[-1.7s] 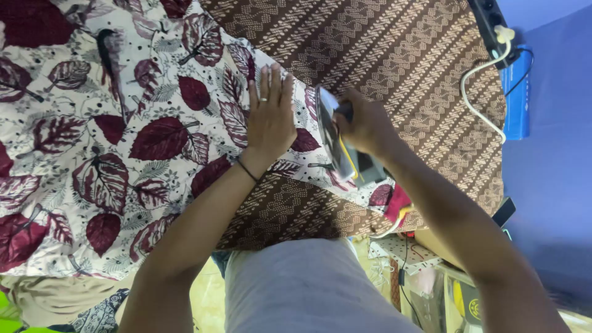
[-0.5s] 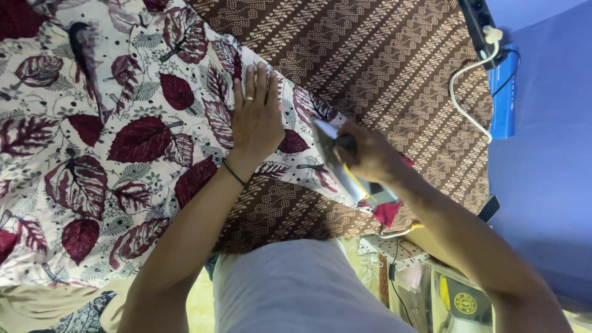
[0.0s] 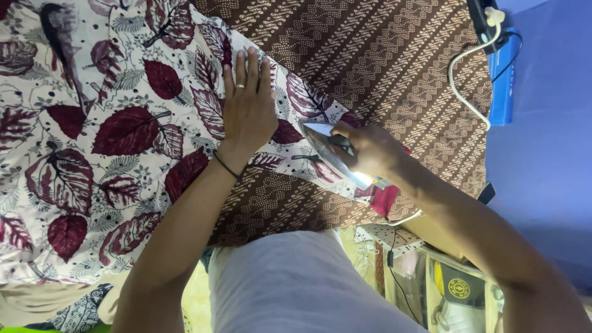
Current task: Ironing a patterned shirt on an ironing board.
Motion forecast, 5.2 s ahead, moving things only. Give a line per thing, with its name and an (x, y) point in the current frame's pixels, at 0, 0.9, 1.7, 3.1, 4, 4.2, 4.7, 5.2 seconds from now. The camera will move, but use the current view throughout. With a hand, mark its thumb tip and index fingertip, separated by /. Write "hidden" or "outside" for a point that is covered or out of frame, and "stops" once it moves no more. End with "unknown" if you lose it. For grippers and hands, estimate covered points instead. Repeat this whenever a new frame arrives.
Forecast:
clothes iron: (340, 155) (331, 163) (350, 128) (337, 118) (396, 187) (406, 186) (452, 180) (532, 78)
white shirt with maroon leaf pattern: (120, 137) (120, 137) (120, 137) (120, 137) (120, 137) (120, 137) (120, 137) (117, 101)
left hand: (272, 92)/(261, 57) (268, 93)/(260, 60) (264, 92)/(262, 58) (271, 91)/(264, 60) (326, 113)/(327, 74) (338, 133)/(339, 91) (314, 102)/(324, 82) (271, 54)/(272, 50)
right hand: (335, 143)/(333, 137) (323, 150)/(326, 149) (342, 110)/(342, 99) (321, 96)/(327, 82) (389, 177)/(386, 161) (400, 175)/(405, 159) (443, 167)/(449, 151) (538, 84)/(572, 77)

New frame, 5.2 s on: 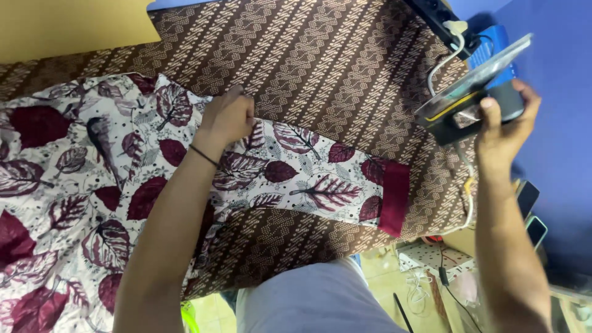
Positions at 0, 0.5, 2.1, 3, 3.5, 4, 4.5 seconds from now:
clothes iron: (474, 94) (457, 124) stops
white shirt with maroon leaf pattern: (134, 190) (132, 192) (211, 42) (182, 108) (181, 97) (200, 91) (200, 91)
left hand: (246, 125)/(246, 122) (253, 126)/(254, 125) (127, 78)/(132, 104) (298, 170)/(301, 165) (305, 169)/(308, 159) (302, 196)/(285, 134) (351, 195)/(344, 149)
right hand: (481, 98)/(512, 85) (467, 133)/(490, 123) (483, 107)/(464, 99) (388, 153)/(383, 143) (374, 159)/(375, 150) (353, 193)/(369, 151) (364, 180)/(380, 151)

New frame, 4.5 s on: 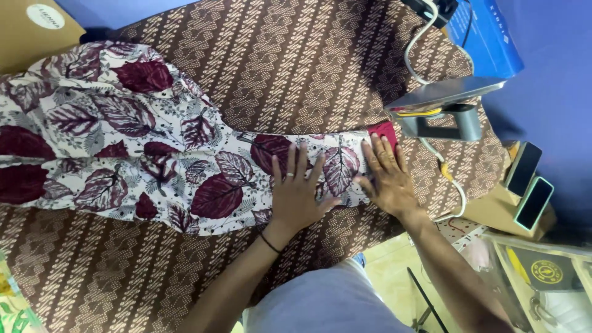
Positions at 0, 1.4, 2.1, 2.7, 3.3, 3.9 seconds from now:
clothes iron: (444, 108) (409, 174) (406, 162) (354, 172) (278, 173) (259, 179)
white shirt with maroon leaf pattern: (148, 141) (148, 141) (148, 141) (129, 164) (120, 192) (104, 211)
left hand: (341, 198)/(322, 153) (281, 182)/(252, 151) (279, 180)/(250, 149) (206, 214)/(182, 212) (188, 241)/(161, 238) (175, 256)/(164, 253)
right hand: (353, 178)/(364, 144) (395, 154)/(400, 142) (392, 142)/(397, 131) (355, 170)/(346, 158) (272, 171)/(265, 156) (247, 178)/(243, 162)

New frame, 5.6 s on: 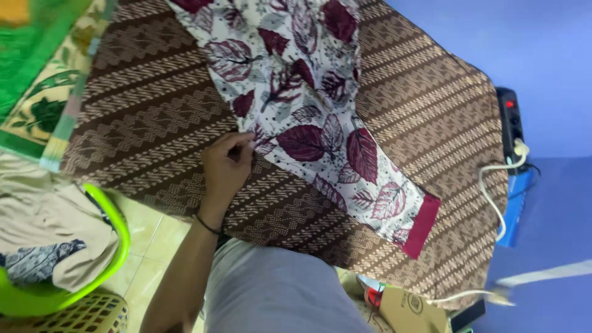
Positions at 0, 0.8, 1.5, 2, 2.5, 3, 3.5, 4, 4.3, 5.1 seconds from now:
clothes iron: hidden (317, 151) (326, 165) (362, 197) (374, 204) (376, 218) (355, 207) (341, 198) (326, 187) (364, 214)
white shirt with maroon leaf pattern: (296, 81) (295, 80) (295, 86) (294, 92) (296, 94) (298, 93) (294, 94) (292, 95) stops
left hand: (252, 147)/(257, 139) (249, 152)/(256, 143) (249, 148)/(255, 139) (247, 142)/(251, 135) (248, 140)/(251, 133) (248, 138)/(251, 132) (244, 139)/(249, 133) (241, 142)/(248, 134) stops
right hand: (493, 66)/(493, 54) (308, 161)/(306, 153) (317, 177)/(311, 163) (359, 201)/(357, 190) (376, 200)/(373, 192) (376, 220)/(373, 212) (353, 209)/(351, 200) (335, 198)/(337, 188) (320, 188)/(321, 176) (361, 213)/(360, 203)

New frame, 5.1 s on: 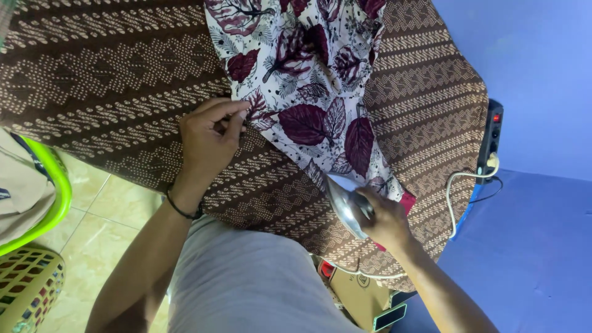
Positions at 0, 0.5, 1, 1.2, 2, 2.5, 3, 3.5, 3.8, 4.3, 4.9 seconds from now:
clothes iron: (353, 205) (352, 177) (358, 154) (345, 153) (319, 169) (355, 205) (345, 191) (381, 188) (367, 183) (352, 142) (314, 143)
right hand: (350, 203)/(352, 194) (347, 171)/(354, 160) (354, 143)/(359, 130) (339, 150)/(345, 135) (316, 172)/(319, 157) (352, 202)/(357, 191) (344, 187)/(347, 178) (387, 180)/(388, 172) (367, 177)/(368, 167) (350, 138)/(353, 124) (311, 150)/(307, 133)

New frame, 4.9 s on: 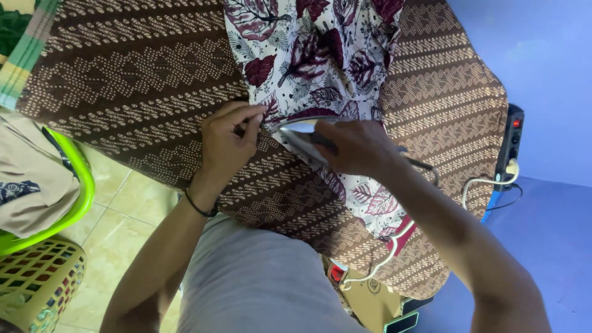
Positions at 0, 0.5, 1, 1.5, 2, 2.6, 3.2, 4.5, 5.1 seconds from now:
clothes iron: (326, 142) (322, 135) (321, 137) (354, 174) (374, 194) (371, 204) (366, 208) (378, 157) (362, 195)
right hand: (323, 150)/(319, 133) (316, 148)/(311, 133) (316, 146)/(308, 132) (353, 175)/(354, 161) (376, 195)/(375, 182) (373, 205)/(370, 195) (368, 213)/(366, 202) (375, 146)/(388, 140) (359, 189)/(365, 179)

